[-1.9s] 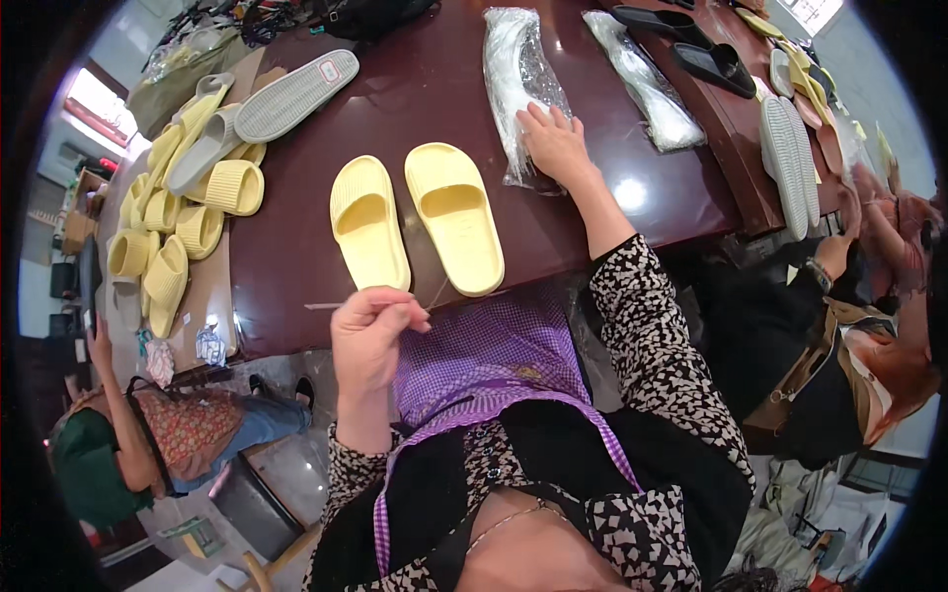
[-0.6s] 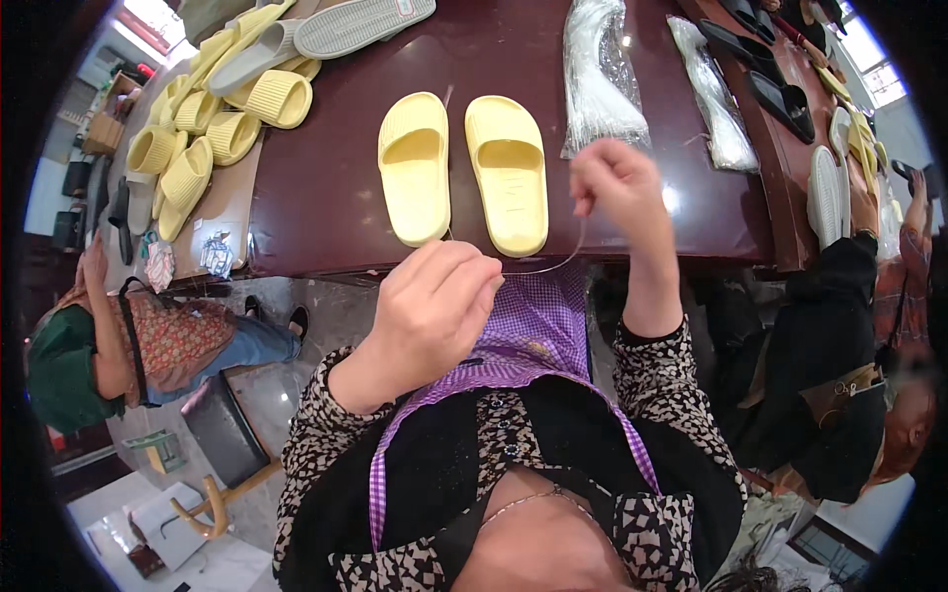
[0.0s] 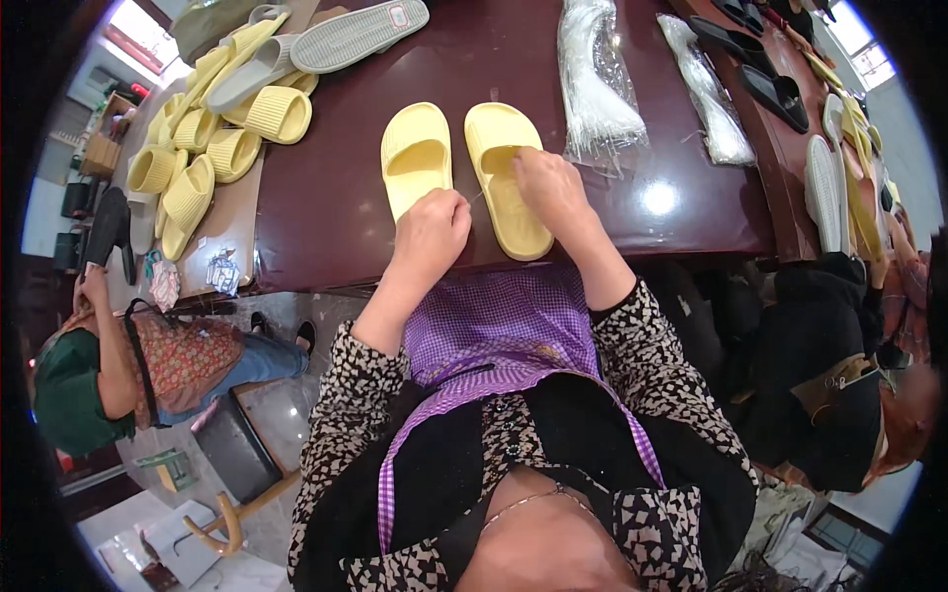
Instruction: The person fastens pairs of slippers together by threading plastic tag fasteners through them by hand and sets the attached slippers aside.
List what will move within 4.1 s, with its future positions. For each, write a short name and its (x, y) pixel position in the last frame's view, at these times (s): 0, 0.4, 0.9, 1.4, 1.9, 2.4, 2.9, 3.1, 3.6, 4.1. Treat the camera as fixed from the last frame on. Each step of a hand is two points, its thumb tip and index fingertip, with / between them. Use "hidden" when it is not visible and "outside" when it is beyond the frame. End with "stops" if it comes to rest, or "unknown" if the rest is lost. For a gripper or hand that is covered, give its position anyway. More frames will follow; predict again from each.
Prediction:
yellow slide slipper: (416, 166) (416, 166) (411, 174) (412, 174) (434, 177) (456, 191) stops
yellow slide slipper: (508, 181) (508, 181) (508, 181) (508, 181) (508, 175) (513, 201) (513, 204) (513, 204) (514, 206) hidden
thin plastic tag fastener: (477, 195) (471, 167) (461, 161) (450, 138) (465, 111) (489, 105) (477, 101) (470, 108) stops
left hand: (463, 207)/(459, 207) (457, 177)/(451, 178) (448, 172)/(445, 169) (452, 173)/(449, 171) (447, 133)/(447, 117) (479, 108)/(481, 108) (465, 105)/(466, 106) (462, 106)/(464, 108) stops
right hand: (517, 164)/(526, 166) (536, 107)/(545, 116) (481, 87)/(480, 82) (439, 107)/(431, 107) (481, 97)/(476, 90) (499, 95)/(497, 90) (492, 107)/(494, 105) (488, 115)/(484, 111) (489, 113)/(486, 114) unknown

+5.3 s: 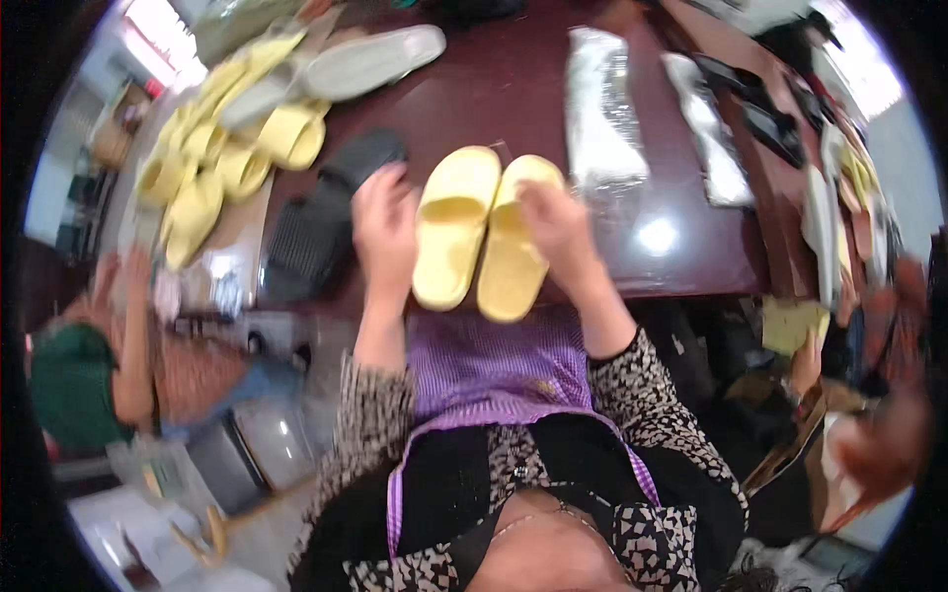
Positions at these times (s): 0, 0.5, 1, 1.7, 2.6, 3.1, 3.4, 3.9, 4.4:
yellow slide slipper: (453, 226) (446, 220) (669, 129) (687, 140) stops
yellow slide slipper: (518, 240) (514, 227) (733, 109) (751, 167) stops
black slide slipper: (308, 244) (311, 235) (314, 238) (395, 256) (417, 211) stops
black slide slipper: (355, 175) (349, 186) (351, 189) (490, 203) (509, 219) stops
thin plastic tag fastener: hidden hidden hidden hidden hidden (580, 198) (581, 216) (583, 221) (455, 314)
left hand: (412, 194)/(401, 172) (274, 283)/(255, 278) (279, 287)/(278, 280) (329, 297)/(330, 267) (384, 168)/(384, 154) (518, 269)/(522, 251) (561, 235)/(567, 220) (574, 236)/(576, 230) (457, 323)/(460, 322)
right hand: (521, 202)/(517, 185) (476, 214)/(485, 188) (714, 118)/(718, 95) (559, 179)/(543, 169) (600, 170)/(604, 159) (588, 200)/(590, 193) (596, 235)/(594, 225) (638, 218)/(619, 196) (588, 169)/(589, 143)

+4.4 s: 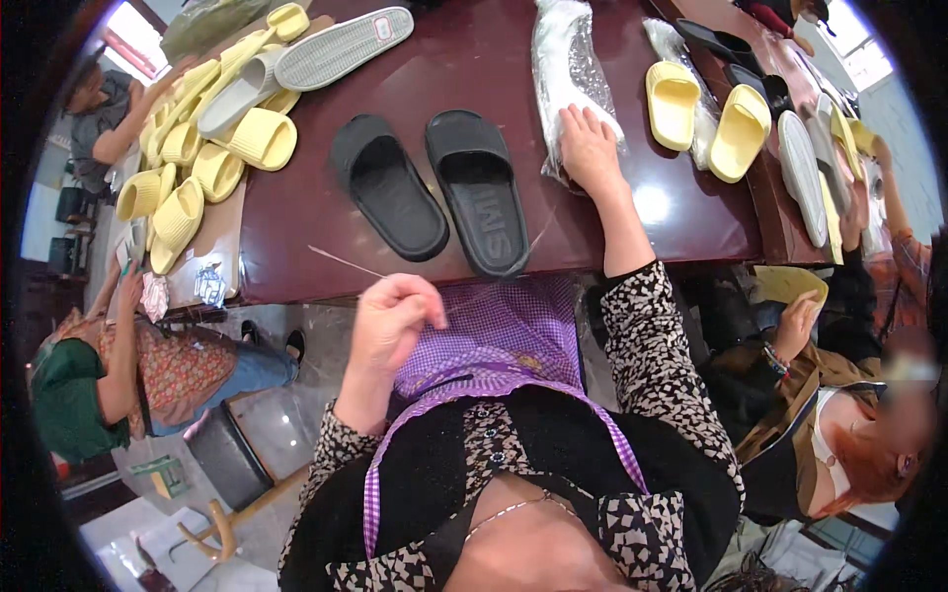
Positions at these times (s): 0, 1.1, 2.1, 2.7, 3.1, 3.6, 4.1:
black slide slipper: (388, 186) (388, 186) (388, 186) (388, 186) (388, 186) (394, 199) (409, 231)
thin plastic tag fastener: (422, 289) (468, 243) (446, 210) (430, 208) (438, 213) (434, 191) (456, 226)
left hand: (425, 298)/(428, 296) (423, 280)/(423, 272) (425, 224)/(422, 221) (405, 220)/(402, 217) (412, 239)/(406, 239) (404, 171)/(402, 168) (428, 212)/(427, 208)
right hand: (567, 136)/(566, 110) (570, 190)/(565, 184) (471, 173)/(469, 168) (469, 175)/(467, 170) unknown

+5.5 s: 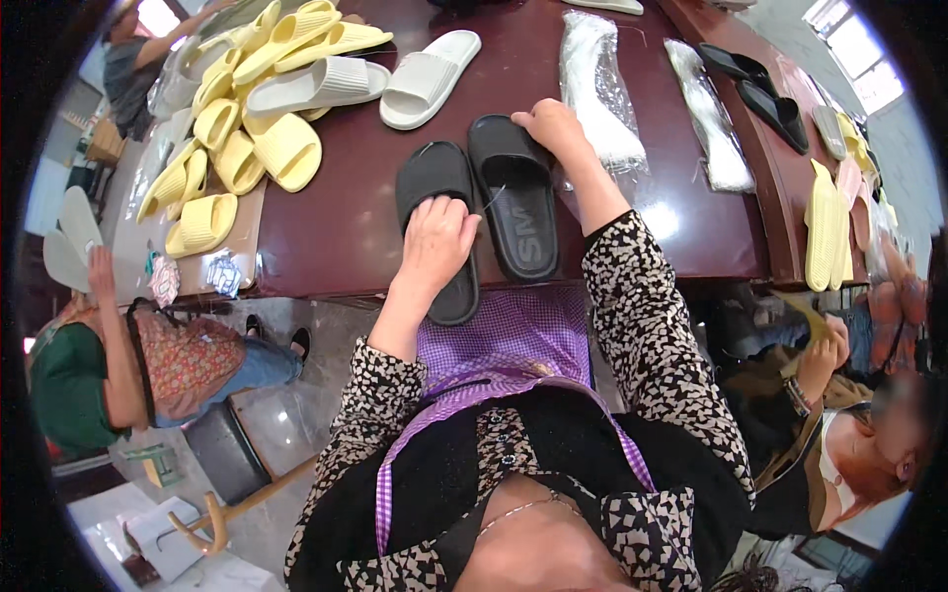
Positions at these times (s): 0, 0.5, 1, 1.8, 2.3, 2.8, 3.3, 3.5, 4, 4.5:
black slide slipper: (514, 197) (522, 218) (522, 218) (525, 228) (522, 234) (522, 235) (521, 236) (522, 236) (521, 237) (521, 229)
thin plastic tag fastener: (487, 200) (477, 193) (436, 145) (479, 123) (482, 129) (481, 132) (481, 134) (483, 134) (483, 141) (471, 151)
left hand: (473, 218)/(460, 218) (476, 220)/(462, 215) (476, 221)/(463, 212) (476, 128)/(481, 130) (478, 130)/(483, 132) (478, 135)/(483, 137) (477, 137)/(482, 141) (475, 137)/(479, 140) (482, 143)/(484, 145) (334, 168)/(312, 160)
right hand: (525, 117)/(535, 120) (436, 133)/(433, 128) (447, 127)/(445, 121) (492, 125)/(490, 122) (492, 133)/(491, 128) (492, 134)/(492, 128) (492, 135)/(492, 129) (491, 135)/(493, 125) (490, 138)/(492, 126) (513, 219)/(515, 199)

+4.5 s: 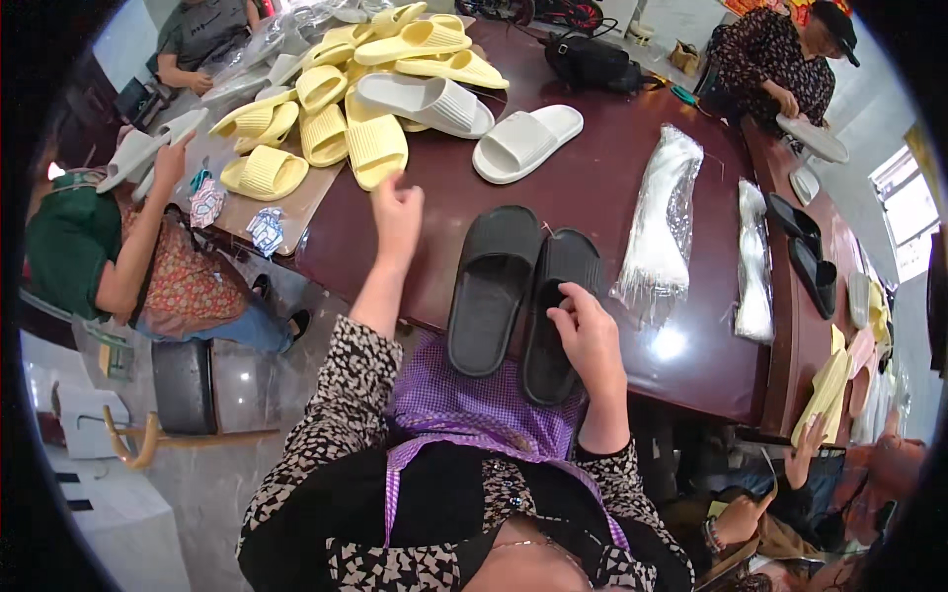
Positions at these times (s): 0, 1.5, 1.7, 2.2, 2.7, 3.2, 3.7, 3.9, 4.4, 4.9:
black slide slipper: (490, 289) (561, 287) (553, 287) (527, 294) (509, 290) (517, 280) (772, 278) (825, 266) (755, 301) (740, 307)
black slide slipper: (560, 315) (617, 265) (612, 267) (605, 262) (593, 274) (600, 280) (818, 278) (859, 280) (810, 318) (794, 313)
yellow slide slipper: (375, 145) (467, 219) (481, 258) (507, 301) (507, 301) (484, 288) (686, 177) (774, 260) (768, 271) (768, 271)
yellow slide slipper: (324, 133) (324, 133) (324, 133) (378, 221) (384, 260) (385, 289) (607, 229) (734, 255) (723, 254) (723, 254)
light gray slide slipper: hidden (376, 180) (376, 180) (376, 180) (376, 180) (376, 180) (376, 180) (376, 180) (376, 180) (332, 190)
light gray slide slipper: hidden (448, 167) (448, 167) (448, 167) (448, 167) (448, 167) (448, 167) (448, 167) (448, 167) (402, 182)
left hand: (414, 186)/(398, 169) (409, 237)/(432, 231) (429, 263)/(427, 228) (409, 220)/(422, 173) (424, 262)/(439, 238) (432, 272)/(434, 267) (677, 223)/(687, 212) (753, 276)/(761, 248) (416, 152)/(392, 128) (307, 168)/(278, 148)
right hand: (559, 305)/(567, 287) (611, 279)/(623, 246) (608, 275)/(619, 243) (576, 279)/(580, 250) (550, 275)/(563, 245) (568, 273)/(579, 241) (816, 295)/(842, 264) (848, 273)/(865, 253) (780, 304)/(788, 299) (542, 294)/(547, 268)

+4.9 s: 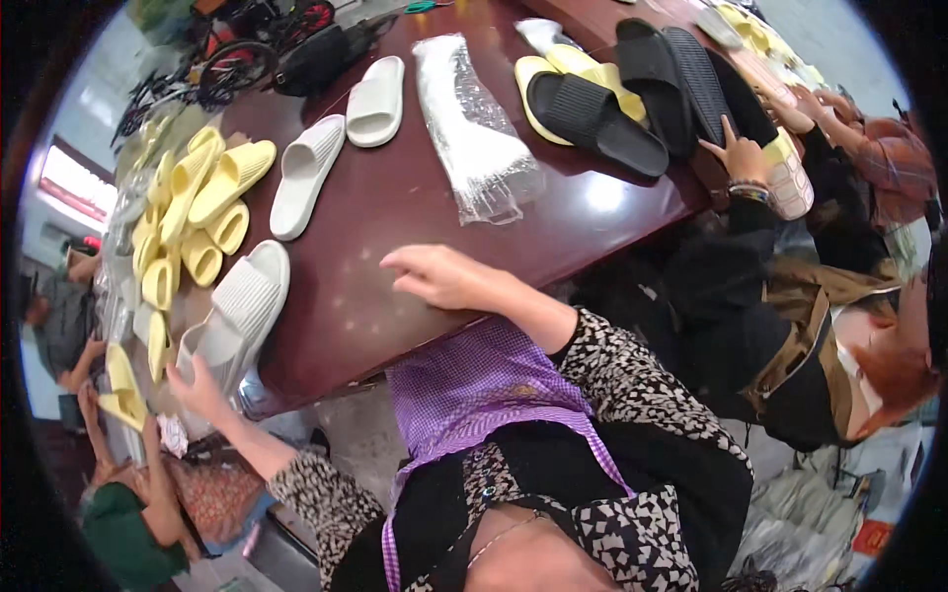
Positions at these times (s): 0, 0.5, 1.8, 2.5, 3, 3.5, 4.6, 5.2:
light gray slide slipper: (216, 348) (290, 322) (327, 259) stops
light gray slide slipper: (249, 296) (363, 269) (396, 240) stops
thin plastic tag fastener: hidden hidden hidden (492, 214) (491, 239) (402, 349) (403, 313) (437, 320)
left hand: (194, 348)/(168, 353) (268, 342)/(235, 325) (438, 298)/(435, 275) (488, 224)/(491, 213) (488, 263)/(493, 260) (362, 367)/(357, 362) (394, 331)/(393, 319) (380, 355)/(376, 347)
right hand: (399, 279)/(385, 256) (413, 244)/(407, 235) (503, 195)/(510, 196) (508, 206)/(509, 210) (467, 173)/(458, 160) (465, 160)/(456, 144) (395, 291)/(393, 293) (443, 256)/(443, 249)

